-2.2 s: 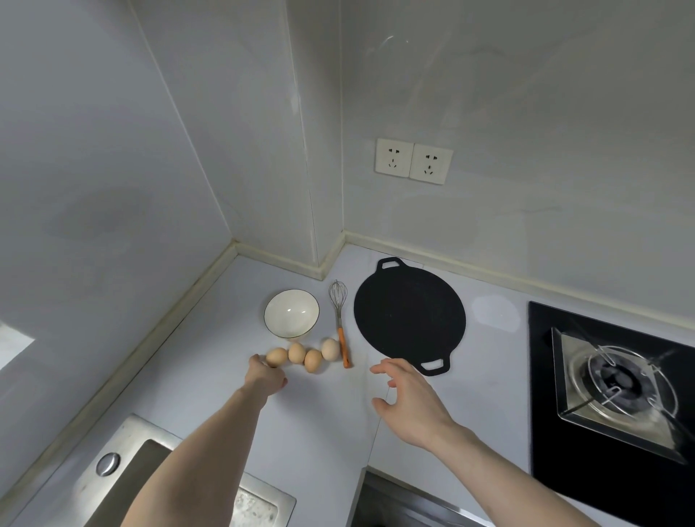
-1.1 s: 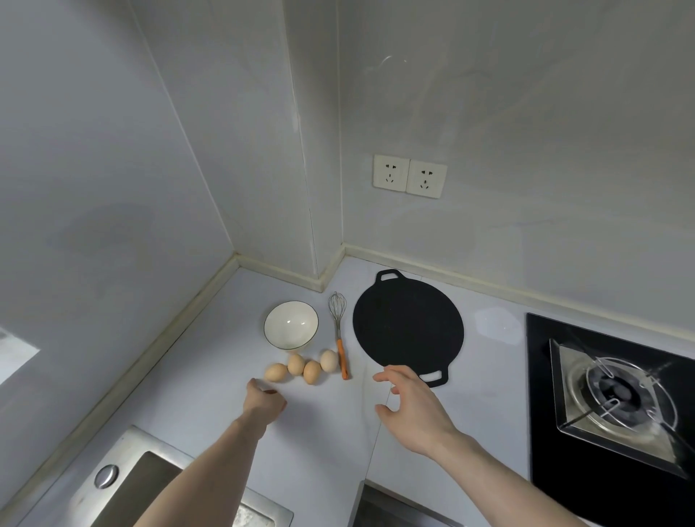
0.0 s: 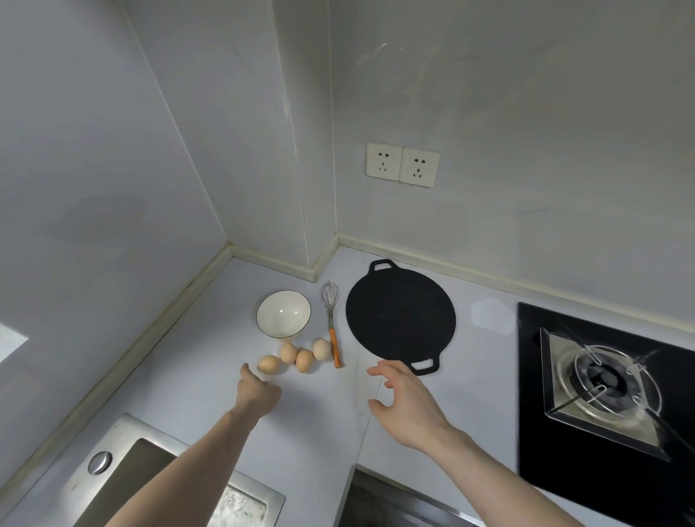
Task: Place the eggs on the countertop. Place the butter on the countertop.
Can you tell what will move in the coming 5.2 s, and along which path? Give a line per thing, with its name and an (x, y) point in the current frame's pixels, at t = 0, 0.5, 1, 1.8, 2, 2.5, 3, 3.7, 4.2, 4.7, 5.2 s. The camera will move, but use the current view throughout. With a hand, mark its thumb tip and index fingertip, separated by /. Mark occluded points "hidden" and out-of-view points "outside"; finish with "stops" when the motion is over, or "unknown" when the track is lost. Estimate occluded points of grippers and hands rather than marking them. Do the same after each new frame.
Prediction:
left hand: (272, 390)/(245, 367) (361, 435)/(356, 396) outside/(582, 498) unknown
right hand: (372, 398)/(369, 369) (437, 432)/(433, 391) outside unknown

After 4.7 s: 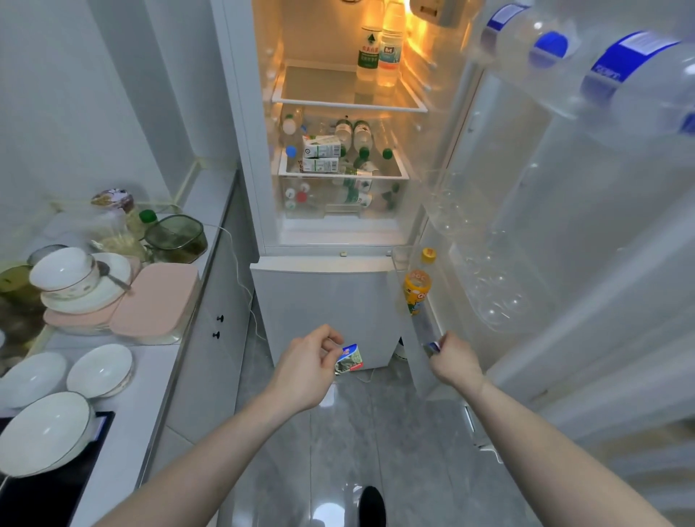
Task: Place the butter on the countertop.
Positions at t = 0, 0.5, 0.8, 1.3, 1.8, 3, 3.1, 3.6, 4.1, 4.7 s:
small butter packet: (347, 359) (314, 353) (279, 349) (206, 321) (241, 235) (269, 169) (268, 166) (226, 252) outside hidden
small butter packet: (432, 349) (390, 360) (328, 351) (268, 385) (340, 289) (338, 182) (335, 183) (295, 217) (208, 441) hidden
white refrigerator door: (548, 223) (548, 223) (495, 208) (389, 172) (382, 111) (362, 71) (362, 69) (318, 94) hidden hidden
left hand: (335, 347)/(340, 345) (299, 349)/(315, 345) (266, 345)/(277, 342) (187, 314)/(199, 308) (235, 229)/(244, 232) (262, 159)/(267, 159) (261, 157)/(266, 157) (220, 243)/(228, 242) outside unknown
right hand: (433, 350)/(441, 351) (392, 359)/(398, 361) (333, 349)/(337, 350) (272, 378)/(272, 378) (344, 282)/(344, 282) (343, 176)/(340, 173) (340, 178)/(337, 174) (295, 211)/(296, 209) (209, 434)/(203, 437) unknown

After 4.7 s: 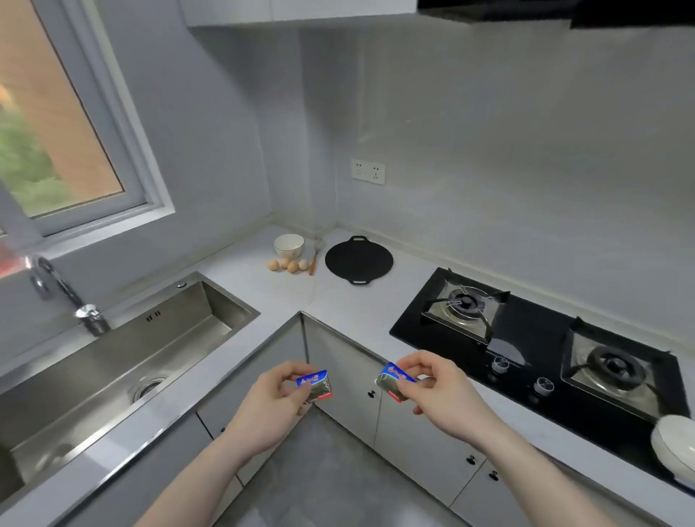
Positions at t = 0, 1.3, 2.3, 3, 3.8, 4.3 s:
darker brown egg: (292, 266) (292, 266) (292, 266) (291, 266) (354, 242) (386, 250)
pale egg: (303, 264) (303, 264) (303, 264) (299, 269) (376, 257) (406, 262)
small butter packet: (316, 386) (297, 278) (306, 295) stops
small butter packet: (394, 381) (340, 267) (327, 292) stops
left hand: (306, 386)/(321, 375) (291, 265)/(295, 264) (284, 266)/(286, 260) (284, 268)/(289, 265) (353, 243)/(355, 233) (383, 250)/(384, 242)
right hand: (399, 381)/(395, 373) (333, 257)/(337, 256) (315, 265)/(316, 260) (298, 269)/(298, 263) (370, 256)/(375, 249) (401, 259)/(407, 255)

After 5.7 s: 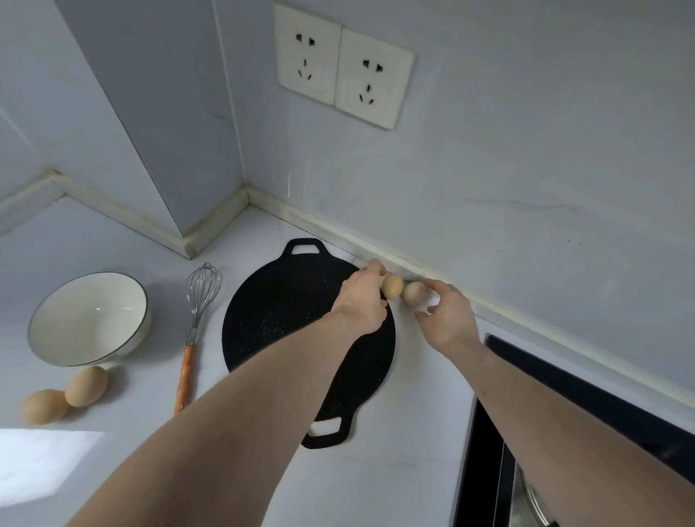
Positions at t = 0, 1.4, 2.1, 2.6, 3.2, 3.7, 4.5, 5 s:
brown egg: (45, 406) (42, 422) (223, 387) (402, 352) (412, 324) (414, 316) (403, 310) (403, 310)
brown egg: (87, 386) (81, 412) (311, 367) (439, 355) (437, 332) (435, 320) stops
left hand: (377, 301)/(381, 273) (45, 438)/(39, 406) (231, 415)/(223, 370) (395, 366)/(402, 337) (401, 336)/(414, 309) (406, 323)/(413, 304) (385, 325)/(392, 303) (199, 456)/(216, 437)
right hand: (422, 308)/(421, 283) (92, 426)/(55, 409) (301, 385)/(303, 347) (431, 357)/(442, 338) (431, 335)/(440, 320) (437, 327)/(441, 307) (443, 332)/(445, 312) (317, 459)/(315, 427)

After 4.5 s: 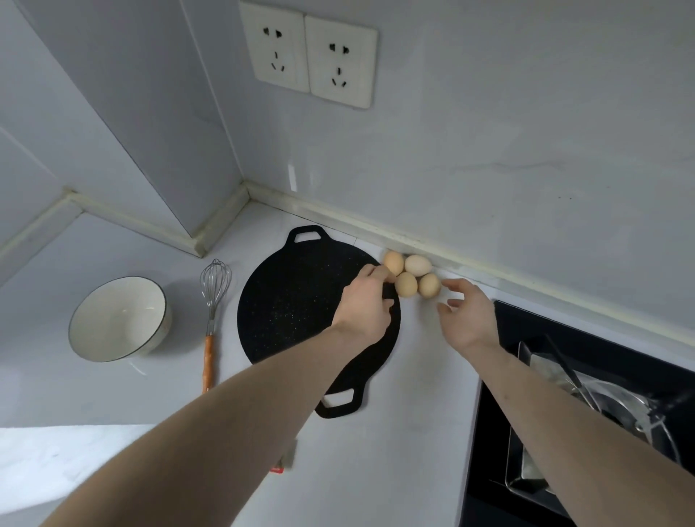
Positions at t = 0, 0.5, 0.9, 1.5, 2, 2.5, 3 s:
small butter packet: hidden hidden (220, 443) (254, 435) (379, 358) (409, 335) (410, 326)
small butter packet: (283, 459) (283, 459) (277, 450) (326, 454) (442, 383) (461, 350) (453, 348)
left hand: (386, 300)/(392, 279) (225, 430)/(237, 413) (173, 491)/(179, 446) (232, 474)/(231, 432) (368, 382)/(371, 351) (397, 348)/(409, 322) (404, 363)/(418, 332)
right hand: (444, 302)/(445, 282) (331, 427)/(326, 398) (257, 487)/(266, 432) (314, 476)/(320, 446) (439, 399)/(442, 376) (461, 360)/(462, 343) (465, 365)/(456, 341)

